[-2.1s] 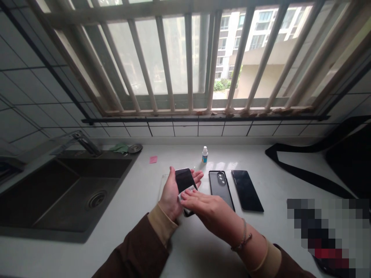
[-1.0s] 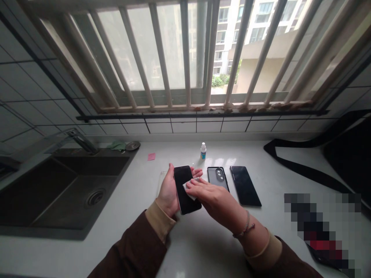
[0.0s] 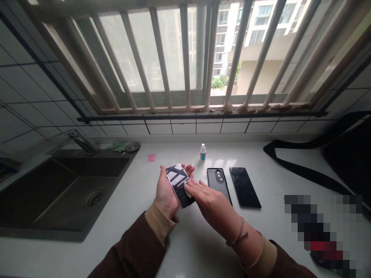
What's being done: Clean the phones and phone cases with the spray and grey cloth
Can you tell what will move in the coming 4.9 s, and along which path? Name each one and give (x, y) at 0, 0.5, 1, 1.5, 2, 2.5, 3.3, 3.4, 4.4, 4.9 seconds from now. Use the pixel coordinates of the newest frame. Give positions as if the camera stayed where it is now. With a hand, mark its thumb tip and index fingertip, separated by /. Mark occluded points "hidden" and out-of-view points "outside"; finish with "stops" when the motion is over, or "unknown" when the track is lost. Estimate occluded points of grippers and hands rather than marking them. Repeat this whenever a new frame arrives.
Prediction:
black smartphone with light rim: (181, 185) (184, 187) (193, 199) (187, 193) (189, 197) (192, 199) (190, 204) (188, 200) (186, 192) (188, 192)
grey cloth: (189, 188) (186, 192) (207, 170) (185, 198) (207, 183) (188, 194) (195, 183) (191, 188) (197, 207) (199, 206)
clear phone case: (161, 185) (161, 185) (161, 185) (161, 185) (161, 185) (161, 185) (161, 185) (161, 185) (161, 185) (167, 193)
left hand: (164, 166)/(182, 166) (170, 165)/(189, 167) (184, 169)/(204, 175) (176, 167)/(196, 171) (183, 167)/(201, 177) (183, 169)/(203, 178) (188, 170)/(207, 177) (184, 169)/(203, 176) (173, 165)/(195, 172) (164, 171)/(165, 168)
right hand: (198, 195)/(183, 188) (195, 198)/(180, 194) (212, 178)/(205, 167) (193, 204)/(179, 199) (210, 178)/(202, 174) (194, 202)/(180, 198) (204, 189)/(190, 183) (200, 196)/(186, 192) (192, 197)/(189, 202) (195, 195)/(189, 200)

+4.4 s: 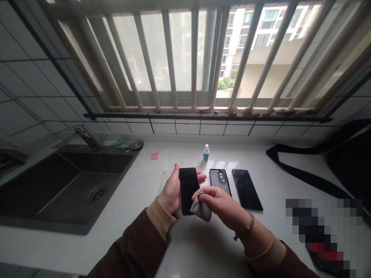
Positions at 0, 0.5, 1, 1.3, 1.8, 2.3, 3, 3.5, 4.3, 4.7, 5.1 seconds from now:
black smartphone with light rim: (190, 191) (192, 190) (192, 194) (191, 193) (191, 193) (186, 195) (186, 196) (185, 200) stops
grey cloth: (201, 206) (202, 205) (195, 203) (194, 203) (195, 203) (193, 203) (221, 183) (212, 180) (206, 187) (206, 185) (222, 170)
black-rimmed translucent phone case: (221, 186) (221, 186) (221, 186) (221, 186) (221, 186) (221, 186) (221, 190) (210, 186) (201, 191) stops
clear phone case: (165, 183) (171, 190) (177, 197) (176, 198) (177, 199) (183, 205) hidden hidden hidden hidden hidden
left hand: (177, 164)/(199, 171) (168, 169)/(169, 167) (176, 178)/(179, 175) (179, 178)/(182, 177) (178, 177)/(182, 175) (195, 183)/(182, 177) (191, 181)/(180, 179) (201, 175)/(200, 170) (204, 181)/(203, 180) (200, 177)/(202, 174) (189, 168)/(204, 169)
right hand: (196, 196)/(192, 200) (198, 194)/(192, 198) (198, 200)/(191, 203) (199, 199)/(191, 201) (200, 200)/(193, 201) (197, 201)/(192, 204) (225, 182)/(223, 185) (216, 174)/(209, 172) (209, 175)/(206, 178) (209, 178)/(207, 181) (227, 166)/(223, 165)

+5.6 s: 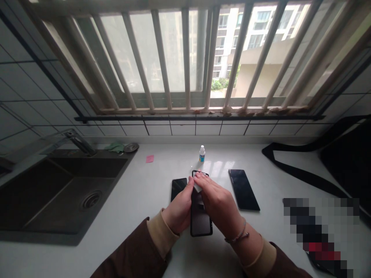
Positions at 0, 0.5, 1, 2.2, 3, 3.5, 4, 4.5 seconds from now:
grey cloth: (198, 184) (183, 201) (189, 191) (185, 198) (188, 188) (181, 205) (199, 176) (187, 191)
black-rimmed translucent phone case: (201, 204) (185, 189) (194, 195) (178, 182) (178, 183) (177, 183) (198, 200) (185, 185)
left hand: (193, 176)/(209, 174) (174, 169)/(192, 173) (187, 173)/(204, 175) (166, 169)/(186, 169) unknown
right hand: (204, 188)/(192, 179) (191, 207)/(179, 207) (197, 196)/(184, 191) (195, 201)/(181, 198) (200, 194)/(185, 188) (188, 211)/(175, 208) (204, 189)/(191, 177) (198, 198)/(183, 191)

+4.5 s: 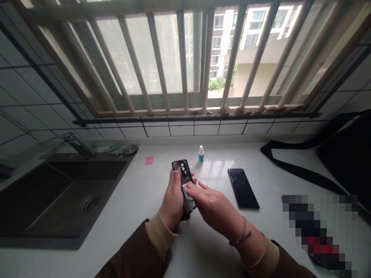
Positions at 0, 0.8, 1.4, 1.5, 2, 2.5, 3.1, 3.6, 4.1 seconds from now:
grey cloth: (187, 192) (214, 170) (207, 176) (206, 178) (209, 176) (201, 177) (194, 190) (187, 200) (208, 177)
black-rimmed translucent phone case: (184, 186) (200, 186) (198, 187) (197, 188) (199, 189) (193, 194) (168, 181) (160, 180) (191, 205)
left hand: (176, 171)/(185, 167) (206, 194)/(206, 174) (205, 192)/(207, 175) (205, 192)/(207, 175) (203, 190)/(210, 180) (188, 173)/(193, 176) (158, 168)/(168, 164) (162, 169)/(156, 166) (197, 182)/(205, 189)
right hand: (198, 198)/(183, 192) (215, 177)/(210, 166) (214, 185)/(205, 172) (214, 188)/(205, 174) (215, 183)/(207, 170) (207, 184)/(199, 172) (197, 186)/(188, 183) (191, 197)/(183, 196) (209, 175)/(203, 173)

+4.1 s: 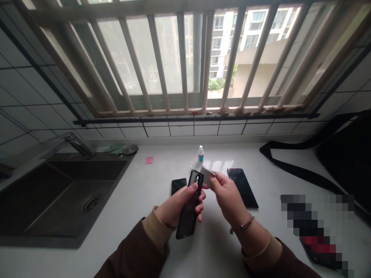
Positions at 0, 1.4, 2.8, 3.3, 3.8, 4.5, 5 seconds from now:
grey cloth: (208, 177) (194, 189) (207, 178) (194, 180) (180, 200) (174, 209) (180, 202)
black-rimmed translucent phone case: (190, 204) (191, 202) (176, 184) (192, 197) (178, 186) (180, 188) (183, 189)
left hand: (196, 182)/(204, 188) (197, 178)/(201, 182) (159, 167)/(181, 167) (184, 172)/(201, 171) (167, 168)/(181, 166) (168, 168)/(178, 163) (173, 169)/(183, 165)
right hand: (208, 175)/(202, 172) (202, 199)/(188, 189) (210, 176)/(205, 172) (202, 188)/(189, 179) (194, 204)/(178, 202) (188, 220)/(170, 219) (192, 209)/(173, 201)

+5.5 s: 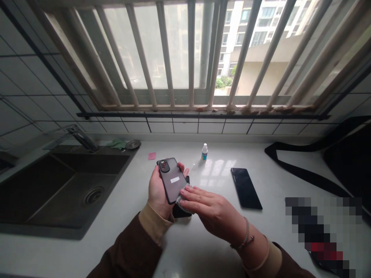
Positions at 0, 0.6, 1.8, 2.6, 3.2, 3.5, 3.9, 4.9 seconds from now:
grey cloth: (182, 202) (210, 180) (180, 206) (204, 192) (212, 187) (211, 186) (218, 180) hidden
black-rimmed translucent phone case: (173, 180) (190, 194) (181, 185) (195, 199) (208, 194) stops
left hand: (161, 165)/(172, 161) (187, 167)/(202, 170) (171, 163)/(186, 171) (196, 173)/(195, 169) (215, 207)/(212, 201) (216, 225)/(214, 212) (216, 222)/(214, 212) (216, 222)/(213, 212)
right hand: (197, 208)/(178, 205) (217, 182)/(210, 168) (193, 223)/(176, 219) (208, 185)/(199, 182) (216, 182)/(210, 183) (216, 183)/(210, 183) (224, 177)/(221, 179) unknown

